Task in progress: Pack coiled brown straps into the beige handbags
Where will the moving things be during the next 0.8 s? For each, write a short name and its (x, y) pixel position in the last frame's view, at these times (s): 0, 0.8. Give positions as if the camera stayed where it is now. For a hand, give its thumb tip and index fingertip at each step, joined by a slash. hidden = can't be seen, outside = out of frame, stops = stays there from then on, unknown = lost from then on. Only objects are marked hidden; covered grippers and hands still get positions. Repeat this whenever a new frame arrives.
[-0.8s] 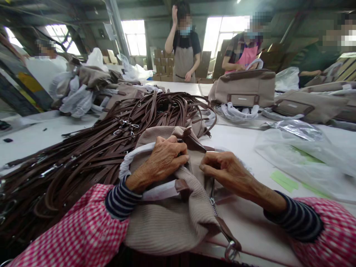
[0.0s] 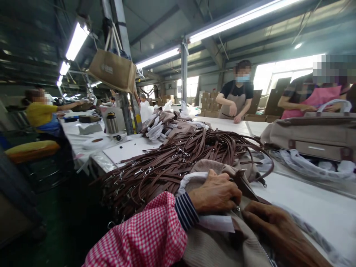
beige handbag with wrapped handles: (225, 219) (230, 213)
left hand: (235, 203)/(237, 207) (251, 206)/(251, 210)
right hand: (244, 212)/(254, 227) (265, 215)/(270, 226)

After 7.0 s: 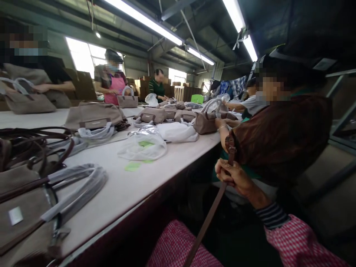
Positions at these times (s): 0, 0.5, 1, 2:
brown strap with metal clasps: (214, 206) (216, 225) outside outside
right hand: (218, 160)/(216, 172) (207, 157)/(202, 165) (146, 168)/(146, 182) (90, 263)/(113, 239)

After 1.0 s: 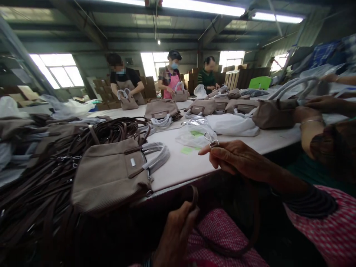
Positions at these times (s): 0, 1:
brown strap with metal clasps: (236, 251) (184, 238)
right hand: (210, 148)/(206, 162) (177, 197)/(185, 191)

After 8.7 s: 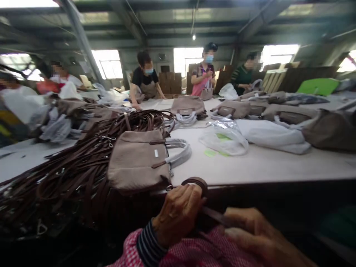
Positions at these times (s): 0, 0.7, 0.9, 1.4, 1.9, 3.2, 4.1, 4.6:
brown strap with metal clasps: (200, 199) (200, 189) (189, 172) (193, 190) (182, 192) (177, 170) (201, 203) (197, 170)
left hand: (203, 198)/(203, 197) (198, 170)/(204, 188) (184, 149)/(196, 161) (194, 193)/(192, 193) (182, 183)/(185, 189) (175, 163)/(178, 162) (198, 204)/(202, 216) (185, 164)/(194, 167)

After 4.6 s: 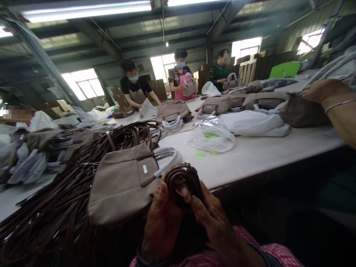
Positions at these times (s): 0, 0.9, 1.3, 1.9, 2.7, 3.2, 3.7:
brown strap with metal clasps: (182, 184) (195, 168) (191, 170) (196, 171) (199, 176) (200, 176) (201, 172)
left hand: (166, 182)/(178, 181) (180, 172)/(183, 162) (196, 178)/(193, 162) (197, 183)/(198, 183) (200, 188)/(196, 193) (199, 184)/(200, 187) (200, 183)/(201, 183)
right hand: (190, 199)/(184, 182) (198, 171)/(194, 164) (205, 168)/(199, 169) (203, 177)/(200, 177) (209, 179)/(202, 180) (214, 183)/(207, 182) (210, 179)/(209, 179)

